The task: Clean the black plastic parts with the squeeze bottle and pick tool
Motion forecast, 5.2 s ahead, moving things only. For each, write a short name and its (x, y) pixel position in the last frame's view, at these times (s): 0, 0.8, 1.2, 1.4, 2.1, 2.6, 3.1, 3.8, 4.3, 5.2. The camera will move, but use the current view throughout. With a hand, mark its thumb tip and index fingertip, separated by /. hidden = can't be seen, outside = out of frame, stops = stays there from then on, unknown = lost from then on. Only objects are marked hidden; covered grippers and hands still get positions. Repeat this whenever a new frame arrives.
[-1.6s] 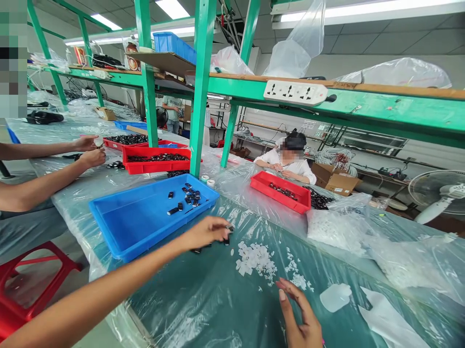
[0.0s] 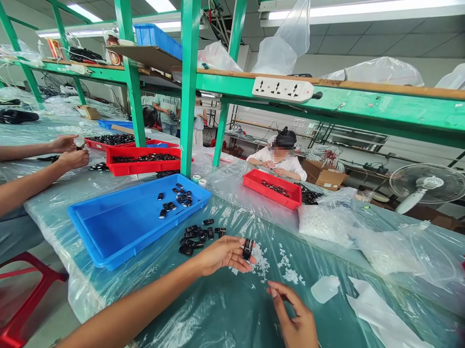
black plastic part: hidden hidden hidden hidden hidden hidden hidden (214, 222) (223, 227) (228, 240)
black plastic part: hidden hidden hidden hidden (234, 232) (220, 240) stops
left hand: (249, 240)/(257, 248) (207, 224)/(208, 216) (219, 233)/(225, 227) (219, 234)/(224, 233) (233, 233)/(239, 232) (216, 222)/(216, 217) (194, 233)/(206, 234) (218, 226)/(218, 223) (223, 224)/(227, 226) (233, 237)/(235, 239)

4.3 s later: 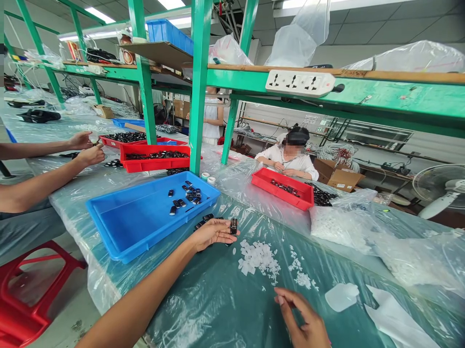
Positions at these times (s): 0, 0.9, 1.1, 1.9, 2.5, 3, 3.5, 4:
translucent squeeze bottle: (341, 296) (341, 296) (341, 296) (341, 293) hidden hidden (304, 290) (297, 298)
black plastic part: (233, 226) (239, 240) (240, 239) (247, 253) (256, 275) (256, 280) (257, 280) (258, 283)
left hand: (233, 223)/(237, 225) (244, 237)/(245, 239) (243, 233)/(247, 236) (254, 258)/(257, 257) (265, 290)/(269, 276) (267, 297)/(271, 282) (266, 295)/(270, 282) (268, 299)/(272, 288)

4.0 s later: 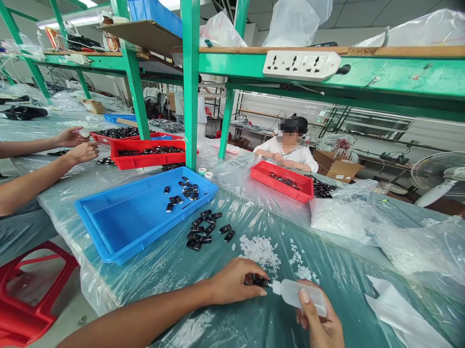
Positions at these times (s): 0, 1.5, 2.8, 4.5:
translucent squeeze bottle: (299, 296) (299, 303) (297, 306) (299, 307)
black plastic part: (259, 280) (259, 284) (259, 285) (261, 290)
left hand: (269, 296)/(273, 285) (270, 301)/(276, 292) (269, 306)/(270, 294) (271, 308)/(269, 293)
right hand: (302, 287)/(300, 285) (294, 294)/(300, 294) stops

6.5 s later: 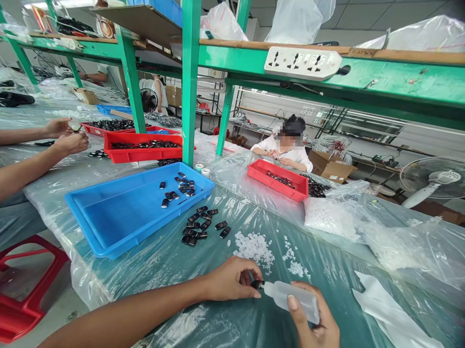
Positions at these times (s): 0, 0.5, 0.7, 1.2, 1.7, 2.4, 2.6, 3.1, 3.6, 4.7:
translucent squeeze bottle: (293, 299) (294, 298) (290, 300) (289, 300) (293, 300) (291, 301) (293, 298) (306, 278) (324, 281) (328, 289)
pink pick tool: hidden hidden hidden hidden hidden hidden hidden hidden (311, 312) (302, 301)

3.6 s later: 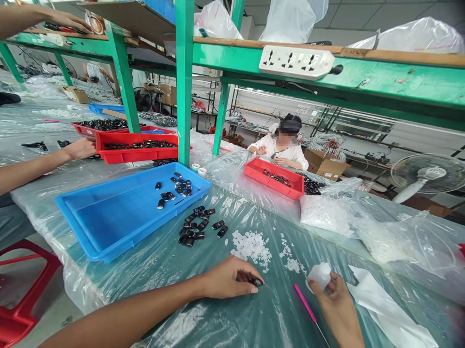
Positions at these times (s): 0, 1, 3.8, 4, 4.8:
translucent squeeze bottle: (319, 276) (323, 285) stops
pink pick tool: (307, 307) (299, 297) hidden (300, 281) (311, 321)
black plastic part: (255, 281) (254, 281) (257, 288) (256, 289) (243, 239)
left hand: (260, 294)/(266, 285) (260, 293)/(265, 285) (260, 301)/(268, 293) (260, 299)/(268, 293) (247, 244)/(249, 245)
right hand: (309, 275)/(320, 270) (305, 301)/(306, 313) unknown

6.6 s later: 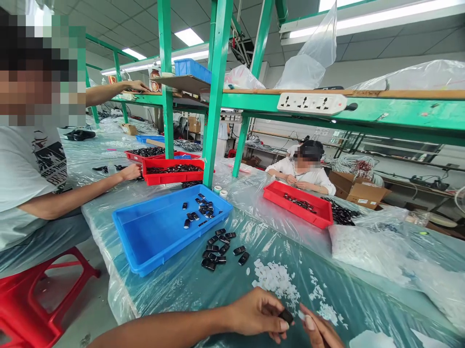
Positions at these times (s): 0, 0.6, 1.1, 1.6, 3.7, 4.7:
black plastic part: (286, 316) (286, 320) (284, 314) (278, 291) (286, 316) (284, 317)
left hand: (290, 328)/(296, 330) (291, 334)/(296, 341) (288, 322)/(292, 338) (284, 297)/(285, 308) (293, 323)/(298, 335) (289, 316)/(295, 330)

